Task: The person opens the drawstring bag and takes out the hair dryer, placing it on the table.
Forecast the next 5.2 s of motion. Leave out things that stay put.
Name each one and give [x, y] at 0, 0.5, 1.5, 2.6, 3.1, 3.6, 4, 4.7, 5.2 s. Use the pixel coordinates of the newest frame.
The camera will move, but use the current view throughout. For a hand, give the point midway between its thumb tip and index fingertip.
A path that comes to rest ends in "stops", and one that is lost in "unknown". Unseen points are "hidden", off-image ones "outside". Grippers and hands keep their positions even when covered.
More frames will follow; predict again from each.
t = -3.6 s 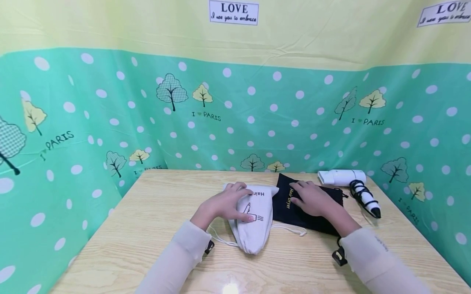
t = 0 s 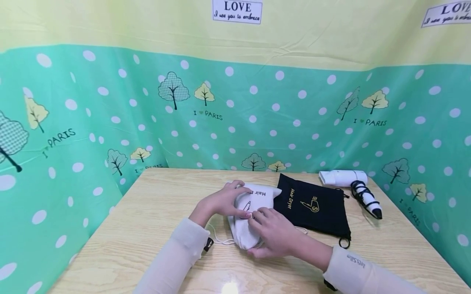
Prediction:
white drawstring bag: [249, 212] [252, 206] [257, 185] stops
left hand: [249, 205] [248, 198] [249, 184] [251, 183] [250, 179] [249, 176] [245, 177] stops
right hand: [246, 238] [251, 221] [260, 178] [259, 179] [265, 177] [261, 178] [265, 177] stops

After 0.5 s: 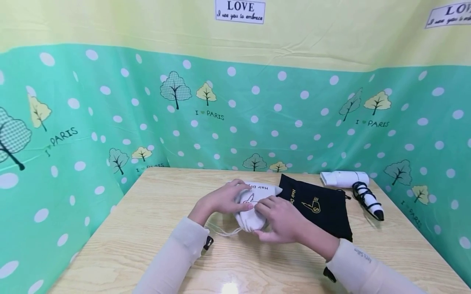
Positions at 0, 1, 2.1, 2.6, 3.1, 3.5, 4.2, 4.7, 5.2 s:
white drawstring bag: [253, 206] [258, 185] stops
left hand: [249, 198] [250, 185] [253, 183] [251, 179] [250, 177] [246, 177] [247, 176] [244, 176] [239, 176]
right hand: [252, 222] [261, 178] [261, 180] [266, 177] [263, 179] [266, 177] stops

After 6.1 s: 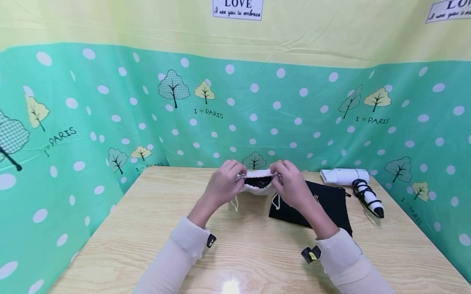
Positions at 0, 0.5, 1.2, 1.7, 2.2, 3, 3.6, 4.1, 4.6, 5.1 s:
white drawstring bag: [258, 183] [256, 185] [255, 184] [255, 184] [255, 183] [254, 184] [239, 204] stops
left hand: [242, 177] [233, 179] [227, 178] [225, 179] [226, 178] [221, 179] [216, 179] [221, 182] [222, 183] [224, 187]
right hand: [273, 176] [275, 178] [278, 180] [280, 181] [278, 176] [290, 179] [281, 181] [248, 203] [239, 212] [244, 205]

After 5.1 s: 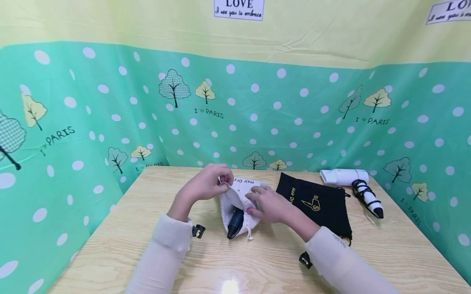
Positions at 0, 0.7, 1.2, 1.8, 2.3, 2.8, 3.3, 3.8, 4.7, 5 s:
white drawstring bag: [242, 204] [246, 198] [246, 197] [247, 194] [244, 194] [243, 194] [242, 194] [242, 195] stops
dark hair dryer: [235, 223] [235, 223] [247, 219] [247, 216] [251, 211] [252, 210] [251, 210] [259, 209] [264, 208] [265, 206]
left hand: [224, 187] [229, 196] [228, 195] [229, 195] [231, 188] [221, 185] [217, 188] [209, 187] [202, 191] [200, 190]
right hand: [244, 206] [252, 198] [243, 216] [241, 226] [247, 215] [249, 213] [251, 212] [256, 207] [265, 209] [265, 206]

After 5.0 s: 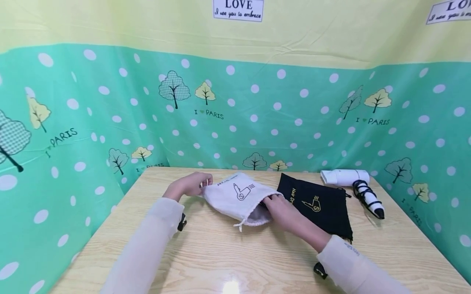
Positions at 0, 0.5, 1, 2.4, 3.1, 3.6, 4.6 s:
dark hair dryer: [264, 207] [267, 206] [267, 205] [273, 204] stops
left hand: [200, 191] [199, 192] [209, 196] [196, 197] [196, 198] [198, 202] [234, 184]
right hand: [265, 207] [268, 209] [264, 209] [275, 206] [278, 208] stops

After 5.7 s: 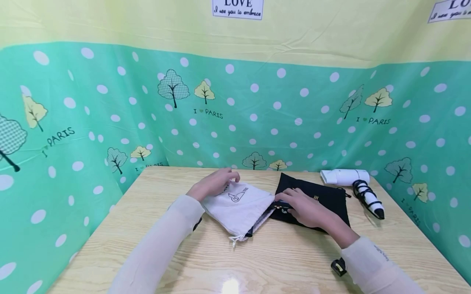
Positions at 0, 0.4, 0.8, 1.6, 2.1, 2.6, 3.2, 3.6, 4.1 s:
white drawstring bag: [236, 206] [233, 210] [227, 211] [224, 212] [218, 213] [215, 214] [221, 215] [220, 215] [212, 217]
dark hair dryer: [274, 206] [271, 206] [267, 206] [266, 207] [262, 207] [259, 207] [259, 208] [257, 208] [254, 209]
left hand: [232, 184] [221, 184] [216, 185] [217, 187] [206, 188] [201, 190] [232, 192] [229, 194] [220, 194]
right hand: [280, 207] [280, 207] [281, 208] [278, 209] [276, 209] [275, 209] [266, 208] stops

